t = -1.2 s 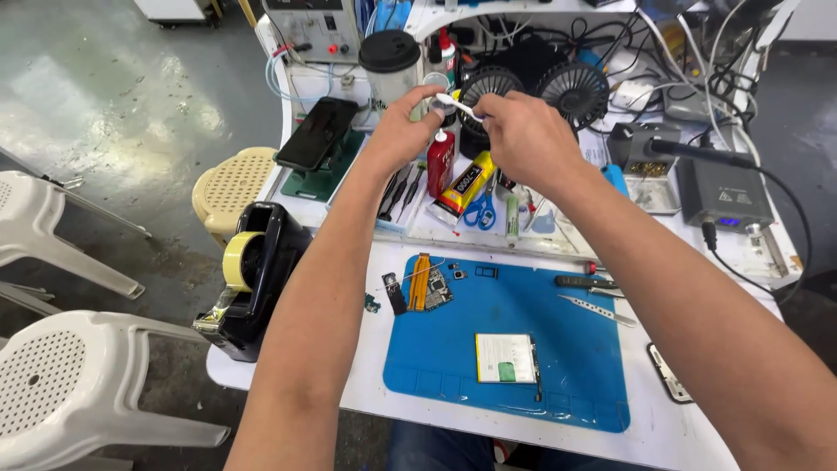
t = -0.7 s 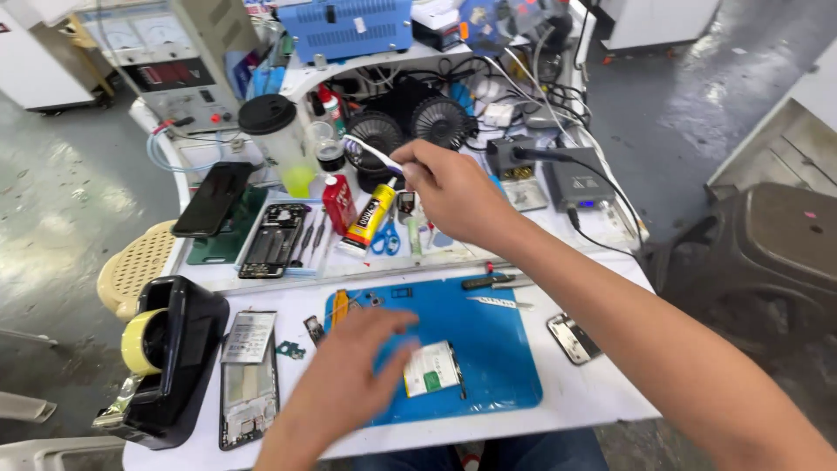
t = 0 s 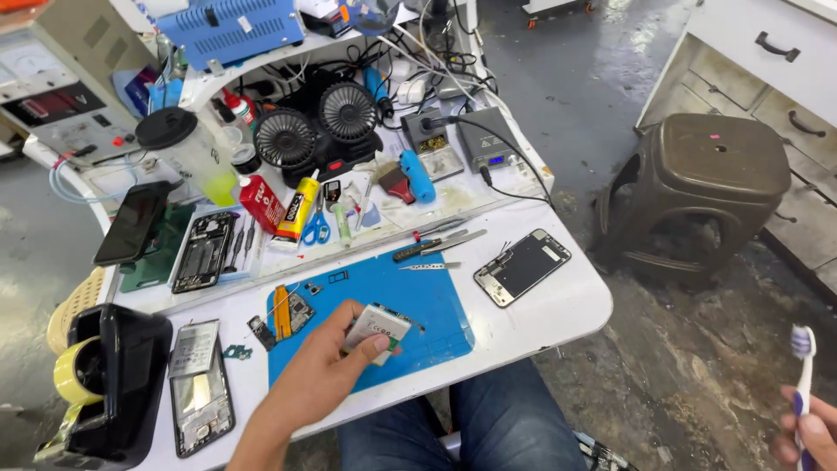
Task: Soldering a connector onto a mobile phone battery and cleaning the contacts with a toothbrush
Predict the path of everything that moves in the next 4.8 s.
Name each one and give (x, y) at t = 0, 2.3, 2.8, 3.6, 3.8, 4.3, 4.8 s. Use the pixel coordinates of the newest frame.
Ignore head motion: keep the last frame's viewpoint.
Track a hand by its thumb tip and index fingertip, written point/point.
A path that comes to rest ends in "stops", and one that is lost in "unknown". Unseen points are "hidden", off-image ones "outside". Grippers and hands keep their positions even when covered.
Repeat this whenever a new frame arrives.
white and purple toothbrush: (803, 392) hidden hidden (777, 349) (786, 424) (746, 385) (771, 390)
white phone battery with green sticker: (378, 334) hidden hidden (627, 402) (637, 390) (642, 383) (651, 396)
right hand: (802, 411)/(783, 384) outside unknown

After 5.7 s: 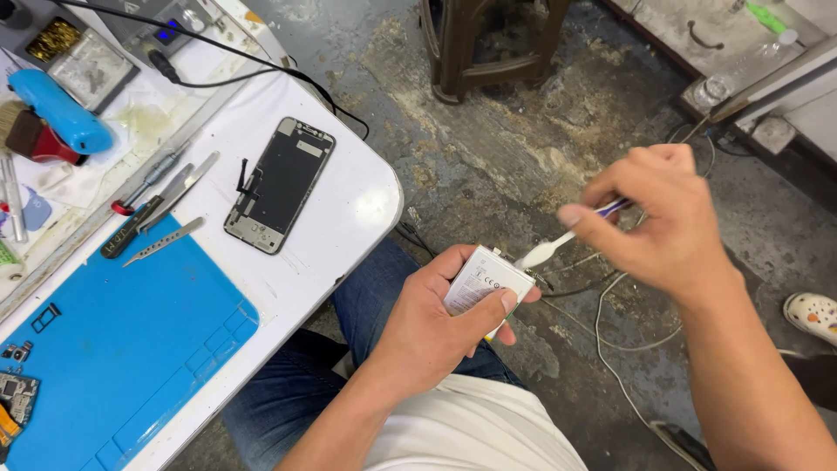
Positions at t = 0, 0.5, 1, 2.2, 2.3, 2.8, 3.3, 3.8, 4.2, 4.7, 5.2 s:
white and purple toothbrush: (578, 230) (572, 233) (566, 242) hidden hidden hidden (584, 231) (527, 250) (539, 255) (557, 255) (573, 195)
white phone battery with green sticker: (489, 290) (491, 300) (491, 316) hidden hidden hidden (468, 306) (456, 332) (468, 341) (467, 336) (433, 302)
left hand: (516, 293)/(510, 276) (515, 311)/(511, 298) (514, 325)/(511, 313) unknown
right hand: (564, 212)/(594, 220) (556, 221)/(599, 221) (547, 233)/(591, 221) unknown

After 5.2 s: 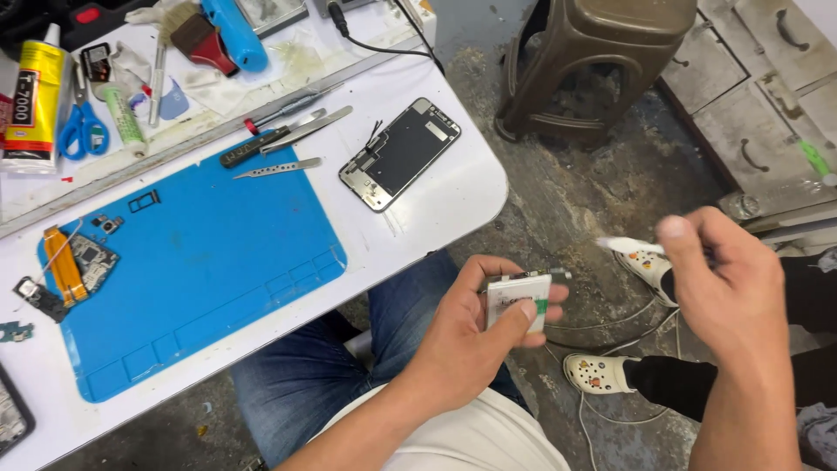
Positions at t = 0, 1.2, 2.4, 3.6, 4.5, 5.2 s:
white and purple toothbrush: (662, 249) (611, 266) (452, 338) (455, 333) (456, 327) (461, 329)
white phone battery with green sticker: (518, 304) (529, 313) (358, 417) (366, 406) (367, 407) (372, 402)
left hand: (529, 304)/(524, 284) (539, 315)/(541, 287) (348, 427)/(357, 379) (358, 414)/(370, 363) (359, 424)/(366, 371) (358, 414)/(367, 350)
right hand: (670, 222)/(681, 266) (596, 255)/(630, 263) (393, 382)/(396, 373) (397, 380)/(401, 368) (404, 371)/(406, 365) (408, 374)/(410, 365)

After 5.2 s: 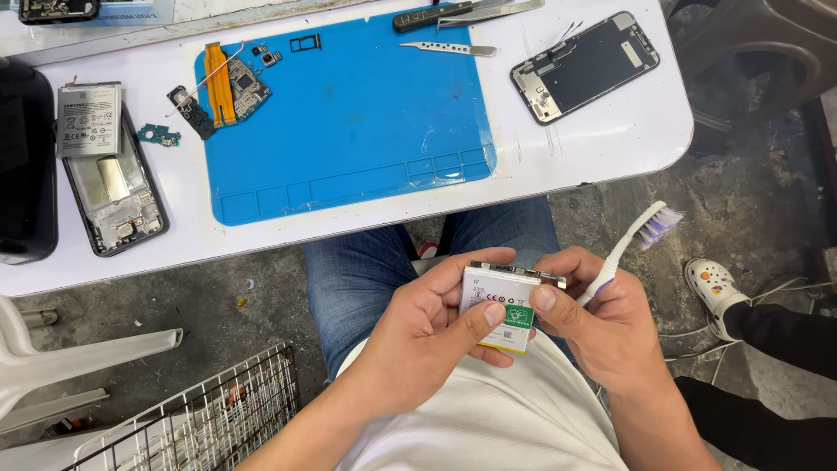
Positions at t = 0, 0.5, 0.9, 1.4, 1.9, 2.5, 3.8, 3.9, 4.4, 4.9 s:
white and purple toothbrush: (609, 267) (609, 268) (609, 268) (604, 265) (606, 264) outside outside outside (503, 40) outside
white phone battery with green sticker: (498, 307) (499, 310) (499, 311) (499, 312) (489, 308) (331, 159) (334, 124) (336, 135) (337, 142) (331, 144)
left hand: (500, 310)/(510, 256) (501, 310)/(516, 259) (500, 312)/(517, 262) (501, 318)/(511, 254) (491, 312)/(503, 255) (360, 176)/(324, 89) (353, 158)/(297, 68) (352, 169)/(299, 77) (358, 171)/(309, 81) (349, 173)/(301, 84)
right hand: (539, 294)/(537, 287) (540, 296)/(537, 289) (540, 297)/(535, 293) (538, 290)/(536, 290) (546, 292)/(531, 268) outside outside/(270, 437) (319, 331)/(302, 325) (502, 53)/(506, 42) outside

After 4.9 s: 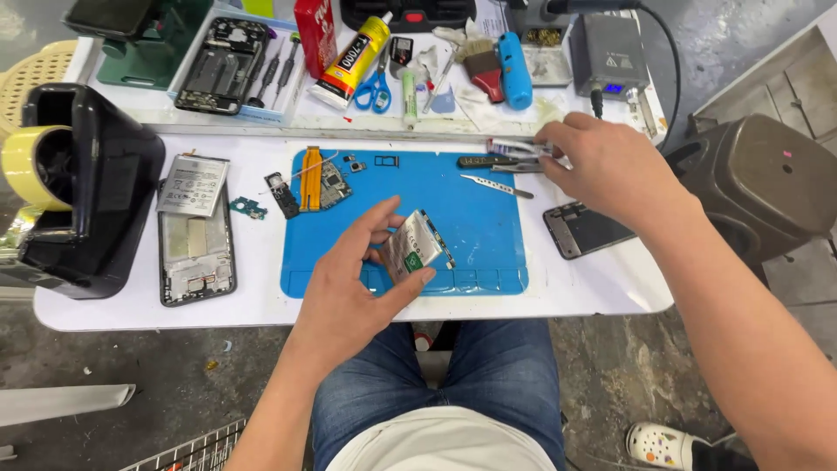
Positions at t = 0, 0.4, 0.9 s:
right hand: (547, 160)/(543, 142) (485, 318)/(480, 303) (457, 288)/(452, 296)

